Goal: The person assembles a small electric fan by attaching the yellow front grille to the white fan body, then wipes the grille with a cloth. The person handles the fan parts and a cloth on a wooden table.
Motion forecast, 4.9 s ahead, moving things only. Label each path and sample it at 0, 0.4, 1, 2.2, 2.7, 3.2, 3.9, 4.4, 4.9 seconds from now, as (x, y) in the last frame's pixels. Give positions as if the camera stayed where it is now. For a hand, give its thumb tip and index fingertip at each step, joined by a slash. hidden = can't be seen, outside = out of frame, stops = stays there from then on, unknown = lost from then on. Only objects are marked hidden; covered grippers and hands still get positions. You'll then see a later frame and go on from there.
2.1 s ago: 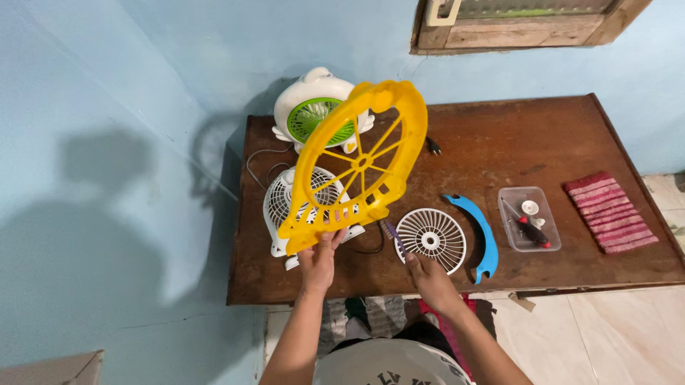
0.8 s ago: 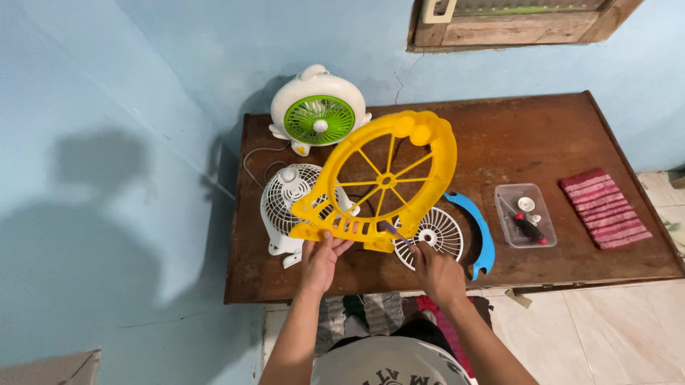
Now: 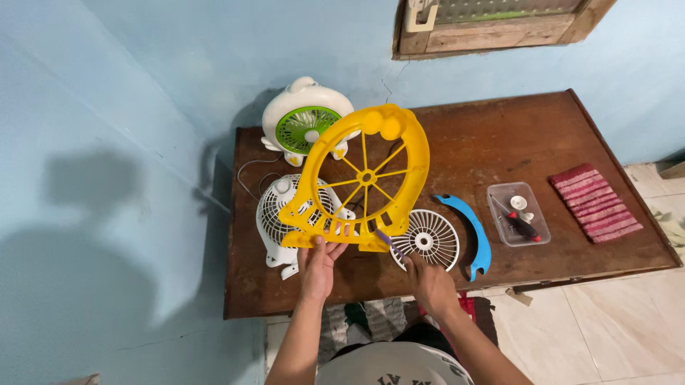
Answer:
yellow fan front grille: (366, 178) (369, 177) (381, 175) (444, 158) (484, 169) (482, 168) (489, 179) (477, 177) (467, 175)
purple toothbrush: (393, 246) (392, 251) (408, 243) (507, 226) (502, 242) (515, 236) (525, 235) (495, 233) (456, 216)
left hand: (318, 238)/(325, 227) (322, 236)/(329, 225) (337, 236)/(344, 222) (413, 224)/(413, 209) (455, 238)/(447, 221) (460, 238)/(455, 224) (451, 238)/(444, 226) (438, 235)/(434, 223) (427, 232)/(422, 223)
right hand: (407, 258)/(411, 263) (405, 263)/(409, 269) (418, 257)/(421, 262) (523, 234)/(528, 239) (524, 250)/(525, 259) (536, 246)/(532, 245) (549, 237)/(552, 233) (515, 237)/(520, 236) (473, 223)/(477, 225)

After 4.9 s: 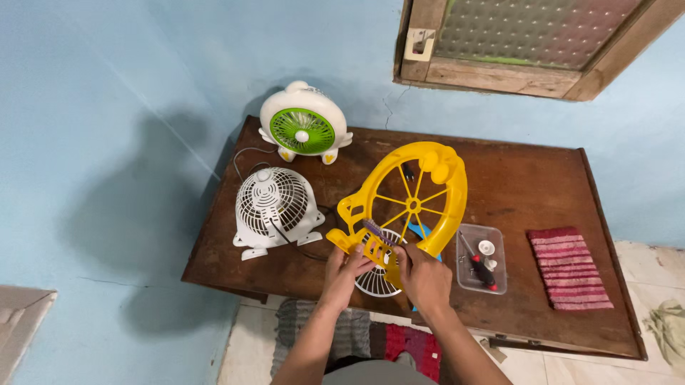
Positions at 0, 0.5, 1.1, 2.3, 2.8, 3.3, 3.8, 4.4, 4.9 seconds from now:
yellow fan front grille: (413, 204) (383, 198) (373, 192) (310, 166) (306, 169) (309, 172) (326, 185) (323, 188) (317, 185)
purple toothbrush: (385, 238) (360, 242) (330, 239) (295, 227) (304, 239) (302, 245) (306, 240) (307, 243) (299, 238)
left hand: (358, 247)/(362, 238) (338, 244)/(342, 235) (320, 241)/(327, 231) (261, 224)/(269, 211) (256, 223)/(264, 213) (257, 226)/(267, 217) (270, 229)/(280, 219) (273, 232)/(281, 222) (267, 231)/(277, 221)
right hand: (398, 250)/(404, 253) (374, 253)/(381, 255) (342, 251)/(347, 256) (304, 240)/(313, 241) (311, 252)/(318, 252) (309, 256)/(317, 258) (317, 250)/(327, 253) (317, 253)/(327, 253) (309, 248)/(317, 253)

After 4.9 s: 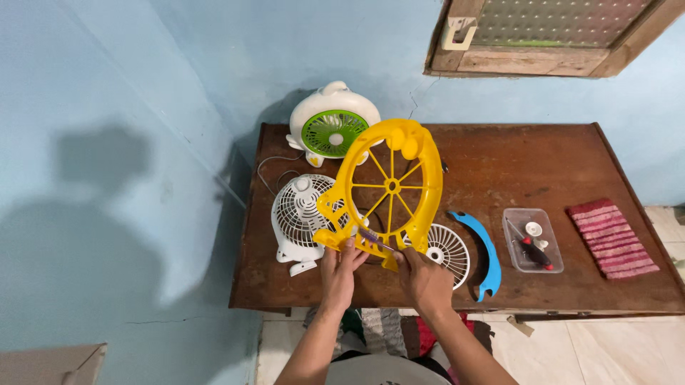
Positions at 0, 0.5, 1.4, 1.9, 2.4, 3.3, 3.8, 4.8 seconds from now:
yellow fan front grille: (392, 186) (401, 200) (392, 187) (406, 198) (393, 191) (371, 192) (369, 189) (352, 171)
purple toothbrush: (382, 244) (376, 224) (387, 246) (378, 241) (403, 250) (382, 249) (388, 247) (404, 245)
left hand: (349, 242)/(351, 230) (361, 248)/(362, 237) (340, 237)/(347, 230) (346, 242)/(351, 234) (331, 237)/(338, 226) (304, 225)/(312, 212) (299, 222)/(313, 212) (294, 225)/(305, 208)
right hand: (397, 253)/(404, 257) (393, 235)/(403, 243) (404, 251)/(414, 255) (395, 246)/(408, 255) (422, 256)/(430, 256) (403, 254)/(410, 249) (407, 253)/(417, 252) (416, 258)/(420, 266)

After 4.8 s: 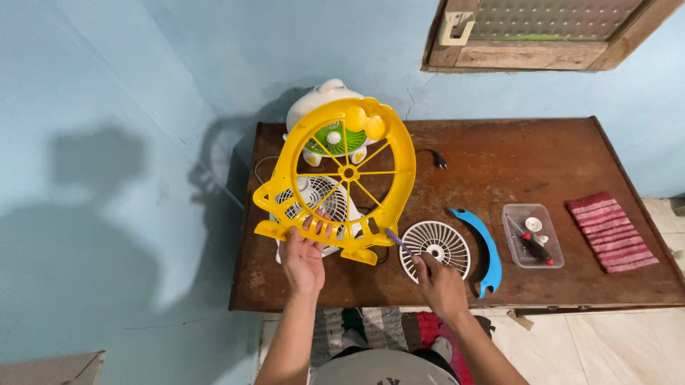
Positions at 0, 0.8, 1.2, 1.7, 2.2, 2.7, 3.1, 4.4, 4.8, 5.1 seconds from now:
yellow fan front grille: (348, 172) (378, 187) (399, 222) (414, 246) (400, 241) (386, 240) (385, 243) (433, 266) (467, 284) (476, 299)
purple toothbrush: (404, 245) (391, 257) (387, 241) (399, 220) (396, 238) (405, 231) (424, 228) (460, 238) (511, 244) (496, 258)
left hand: (292, 230)/(302, 211) (317, 237)/(323, 220) (333, 238)/(335, 225) (348, 243)/(356, 234) (352, 243)/(352, 235) (329, 240)/(337, 231) (327, 246)/(335, 236) (366, 252)/(369, 238) (398, 255)/(402, 244) (412, 271)/(412, 256)
right hand: (416, 258)/(420, 265) (405, 270)/(409, 270) (405, 252)/(408, 254) (411, 232)/(419, 243) (410, 248)/(416, 252) (420, 244)/(420, 246) (434, 243)/(431, 256) (476, 249)/(478, 257) (530, 256)/(539, 260) (517, 271)/(524, 274)

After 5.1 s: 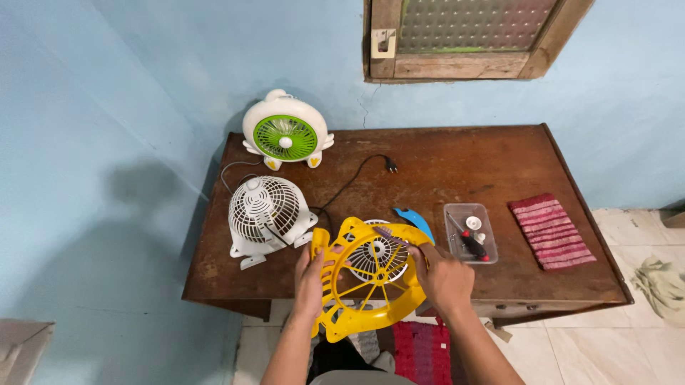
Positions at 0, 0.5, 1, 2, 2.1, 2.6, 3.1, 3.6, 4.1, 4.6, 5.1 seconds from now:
yellow fan front grille: (379, 277) (370, 274) (373, 263) (329, 224) (329, 218) (331, 214) (331, 213) (331, 212) (325, 209) stops
purple toothbrush: (397, 240) (409, 250) (411, 241) (341, 258) (341, 257) (365, 238) (349, 235) (340, 228) (343, 233) (337, 227) (338, 226)
left hand: (319, 249)/(326, 238) (301, 264)/(307, 251) (300, 251)/(307, 239) (249, 231)/(266, 223) (249, 231)/(266, 220) (253, 224)/(274, 216) (256, 225)/(271, 217) (254, 226)/(272, 217) (249, 220)/(269, 210) stops
right hand: (412, 251)/(423, 255) (422, 262)/(422, 268) (421, 252)/(422, 259) (356, 268)/(364, 272) (355, 268)/(364, 270) (375, 250)/(379, 255) (356, 244)/(361, 252) (348, 240)/(356, 250) (350, 243)/(359, 249) (346, 238)/(355, 246) (347, 236)/(358, 246)

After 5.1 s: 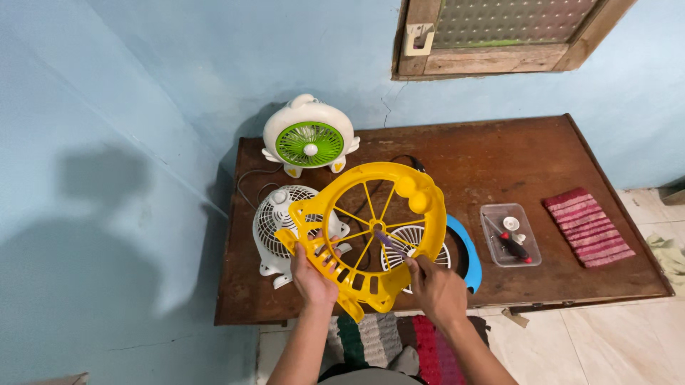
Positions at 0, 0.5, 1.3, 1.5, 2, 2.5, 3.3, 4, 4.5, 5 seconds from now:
yellow fan front grille: (377, 226) (374, 228) (375, 228) (383, 234) (397, 220) (377, 240) (338, 247) (317, 242) (330, 242) (378, 228)
purple toothbrush: (395, 247) (396, 252) (417, 236) (448, 232) (473, 236) (466, 242) (354, 254) (343, 260) (355, 254) (394, 247)
left hand: (295, 245)/(311, 235) (292, 246)/(314, 235) (302, 257)/(302, 237) (348, 273)/(348, 263) (372, 298)/(392, 281) (364, 270)/(359, 233) (329, 271)/(323, 248) (309, 261)/(299, 243) (322, 262)/(314, 245) (371, 246)/(362, 228)
right hand: (409, 259)/(418, 268) (412, 263)/(420, 271) (422, 246)/(417, 266) (452, 245)/(426, 243) (440, 250)/(429, 250) (436, 264)/(427, 251) (369, 267)/(376, 270) (355, 272)/(367, 280) (365, 269)/(377, 277) (408, 258)/(418, 265)

